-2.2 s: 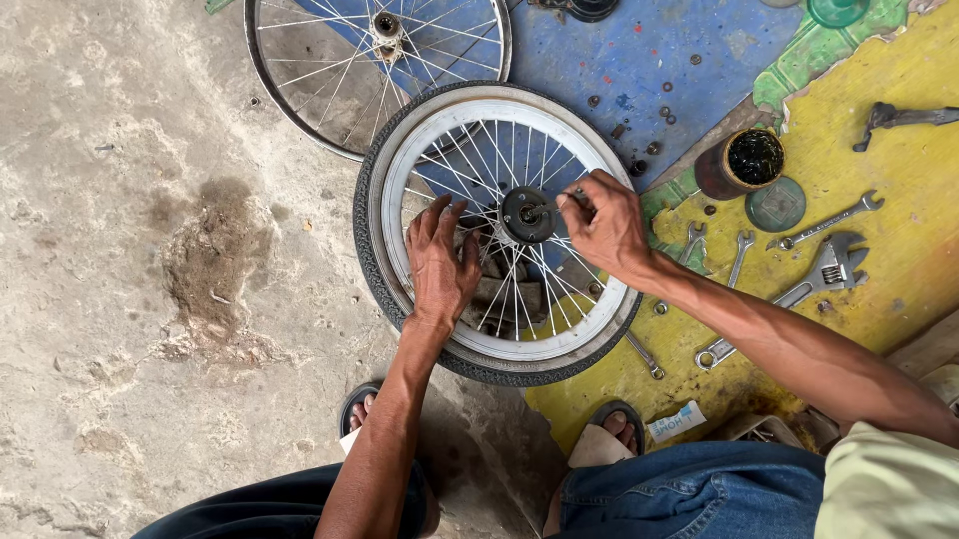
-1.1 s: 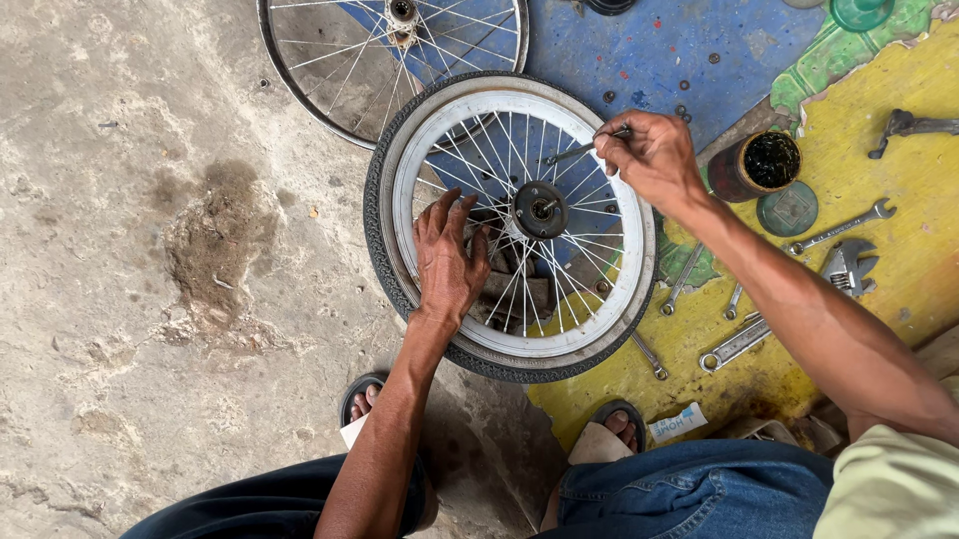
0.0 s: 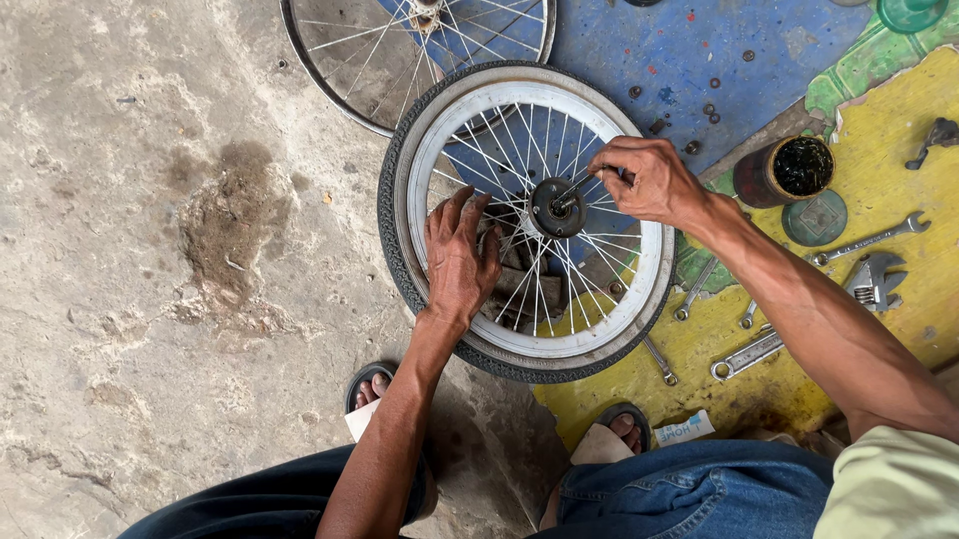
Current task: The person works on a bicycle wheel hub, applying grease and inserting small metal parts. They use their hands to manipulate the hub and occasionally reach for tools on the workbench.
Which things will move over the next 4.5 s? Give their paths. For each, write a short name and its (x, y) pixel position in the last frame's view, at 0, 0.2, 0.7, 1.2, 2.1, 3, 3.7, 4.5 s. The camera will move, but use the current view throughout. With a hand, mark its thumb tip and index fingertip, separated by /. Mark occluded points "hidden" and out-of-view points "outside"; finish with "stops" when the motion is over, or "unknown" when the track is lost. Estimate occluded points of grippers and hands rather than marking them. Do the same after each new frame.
white-rimmed bicycle wheel with tire: (529, 222) (528, 220) (526, 210) (515, 200) (534, 204) (538, 200) stops
thin metal grease applicator tool: (586, 181) (588, 183) (596, 170) (592, 175) (601, 184) (592, 150) (578, 174) hidden
left hand: (492, 232)/(487, 195) (489, 231)/(484, 192) (496, 217)/(490, 179) (488, 210)/(483, 172) (508, 214)/(504, 176) (510, 212)/(507, 174) (512, 210)/(509, 170) (549, 196)/(546, 158)
right hand: (611, 175)/(598, 173) (615, 175)/(597, 174) (636, 157)/(627, 155) (614, 176)/(608, 168) (621, 173)/(619, 175) (615, 138)/(608, 136) (593, 161)/(586, 161) (855, 105)/(867, 105)

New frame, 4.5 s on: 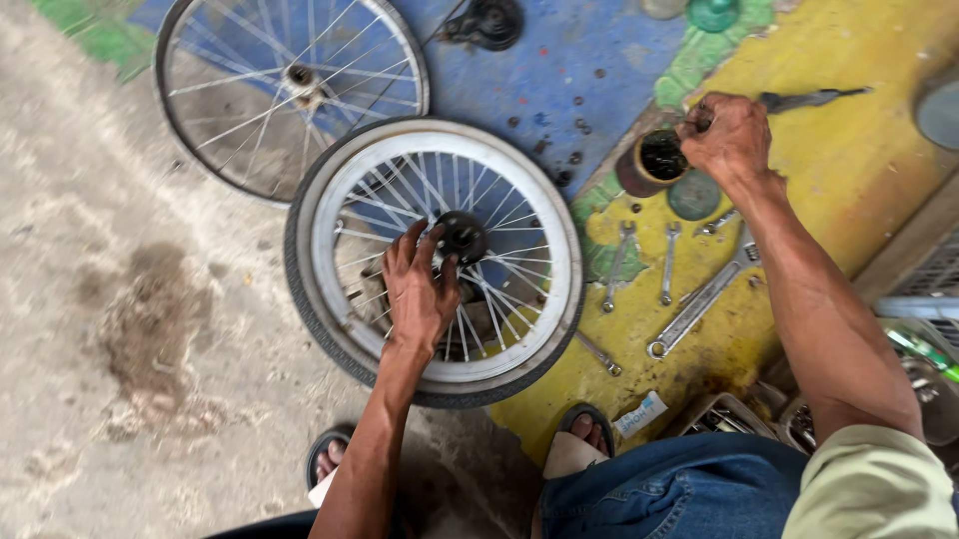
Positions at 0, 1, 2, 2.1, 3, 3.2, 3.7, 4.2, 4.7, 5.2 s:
white-rimmed bicycle wheel with tire: (436, 260) (472, 252) (486, 235) (481, 235) (478, 245) (481, 246) (493, 237) (487, 232) (479, 245) (484, 248)
left hand: (449, 260)/(437, 228) (430, 237)/(416, 209) (449, 241)/(441, 211) (454, 247)/(446, 218) (474, 266)/(463, 231) (475, 263)/(466, 229) (477, 253)/(470, 218) (464, 250)/(454, 216) (475, 262)/(465, 226) (481, 269)/(470, 234)
right hand: (686, 127)/(695, 125) (656, 146)/(690, 95) (554, 163)/(556, 160) (523, 206)/(523, 202) (533, 244)/(516, 236) (554, 197)/(552, 201) (584, 130)/(582, 121) (574, 120)/(576, 125) (510, 232)/(511, 223) (520, 232)/(513, 227)

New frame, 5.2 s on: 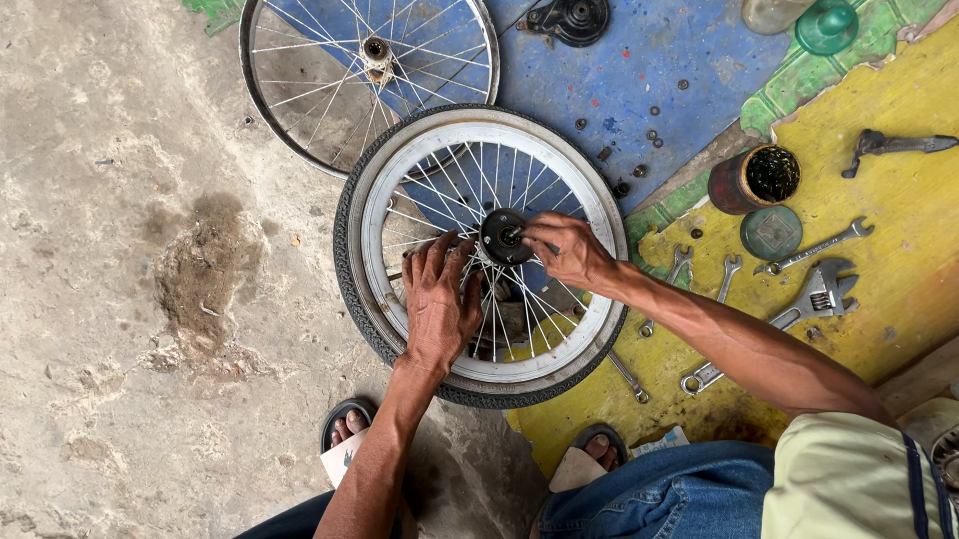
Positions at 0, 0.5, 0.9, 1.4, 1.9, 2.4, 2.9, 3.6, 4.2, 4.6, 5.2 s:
white-rimmed bicycle wheel with tire: (481, 256) (485, 256) (485, 256) (484, 256) (486, 252) (496, 242) (501, 229) (483, 249) (482, 252) (482, 247) (482, 241)
left hand: (475, 277)/(469, 239) (482, 278)/(476, 240) (486, 279)/(482, 240) (483, 280)/(477, 238) (491, 272)/(486, 234) (485, 258)/(481, 222) (467, 249)/(461, 213) (456, 265)/(450, 230) (450, 279)/(443, 242) (446, 275)/(439, 237) (433, 267)/(423, 232)
right hand: (530, 244)/(524, 237) (529, 241)/(525, 236) (544, 245)/(527, 237) (548, 251)/(527, 240) (555, 245)/(529, 241) (642, 140)/(639, 129) (632, 141)/(630, 122) (532, 231)/(531, 223) (530, 228)/(521, 222) (522, 225)/(512, 220) (517, 222)/(515, 214)

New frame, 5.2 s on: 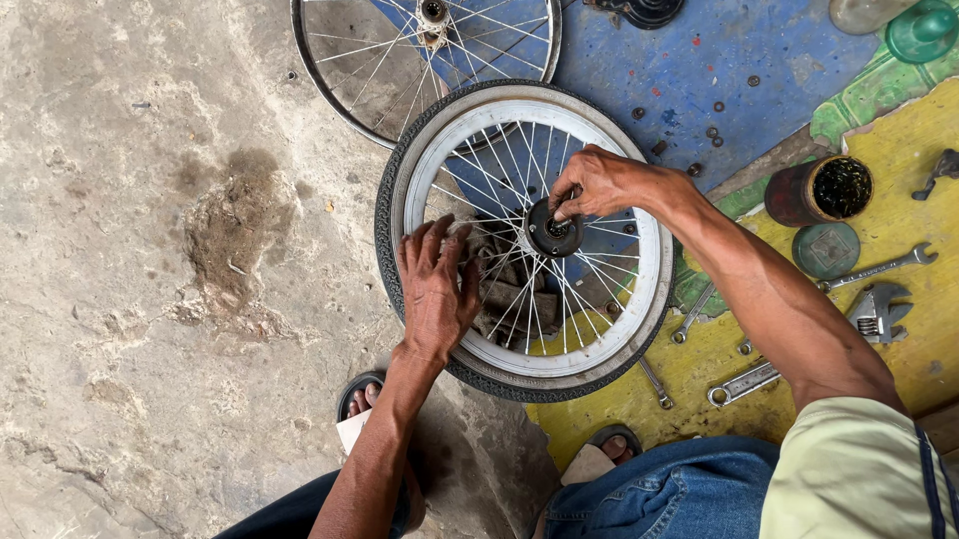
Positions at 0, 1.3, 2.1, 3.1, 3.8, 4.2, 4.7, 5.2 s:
white-rimmed bicycle wheel with tire: (526, 240) (524, 243) (532, 243) (552, 180) (555, 171) (571, 153) (588, 154) (562, 165)
left hand: (471, 261)/(466, 225) (427, 244)/(388, 197) (399, 245)/(335, 211) (433, 211)/(391, 172) (559, 177)/(560, 162) (559, 157)/(559, 143) (568, 162)/(572, 141) (539, 187)/(546, 147)
right hand: (559, 220)/(557, 211) (579, 235)/(583, 225) (585, 210)/(579, 214) (571, 165)/(583, 170) (747, 143)/(743, 152) (670, 213)/(653, 198) (669, 202)/(662, 194) (703, 147)/(696, 141)

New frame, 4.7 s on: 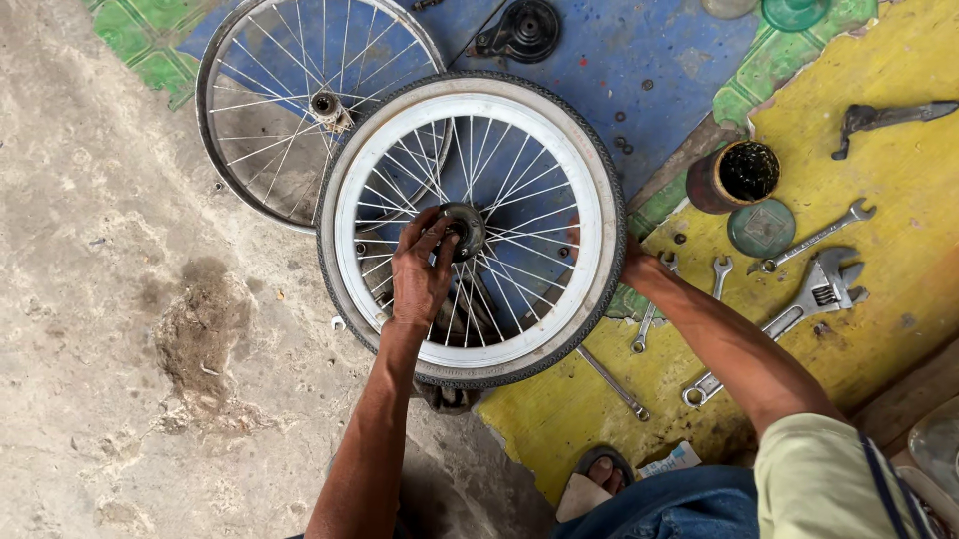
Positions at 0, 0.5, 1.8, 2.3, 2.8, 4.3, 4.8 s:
white-rimmed bicycle wheel with tire: (470, 229) (442, 249) (413, 249) (443, 240) (479, 238) (495, 214) (463, 235)
left hand: (453, 241)/(452, 221) (428, 273)/(421, 238) (405, 268)/(407, 251) (431, 251)/(431, 233) (448, 259)/(446, 239) (466, 248)/(464, 229) (449, 258)/(441, 249)
right hand: (579, 242)/(571, 234) (558, 210)/(552, 205) (461, 226)/(452, 212) (658, 248)/(656, 234) (694, 232)/(687, 225) (657, 178)/(655, 169) (642, 321)/(635, 302)

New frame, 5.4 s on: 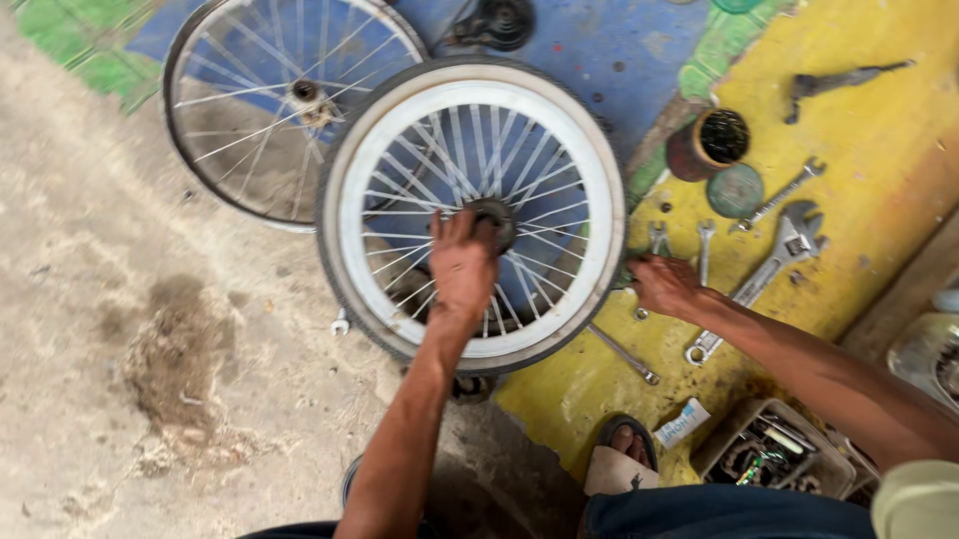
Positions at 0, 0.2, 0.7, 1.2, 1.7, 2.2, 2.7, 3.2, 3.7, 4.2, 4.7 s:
white-rimmed bicycle wheel with tire: (472, 216) (465, 213) (464, 208) (464, 206) (497, 199) (513, 192) (522, 194) (518, 200) (498, 202) stops
left hand: (491, 239)/(491, 222) (488, 243)/(489, 220) (478, 233)/(484, 212) (468, 213)/(466, 208) (479, 213)/(474, 201) (483, 211)/(485, 204) (494, 213)/(491, 206) (494, 213)/(489, 204) (480, 215)/(478, 209) (487, 216)/(483, 207) (486, 216)/(485, 213)
right hand: (636, 285)/(634, 274) (639, 282)/(630, 254) (636, 290)/(633, 252) (634, 287)/(631, 271) (649, 285)/(643, 273) (650, 263)/(654, 267) (667, 243)/(659, 216) (654, 253)/(653, 222) (647, 240)/(662, 211) (689, 218)/(700, 217) (664, 163)/(632, 165)

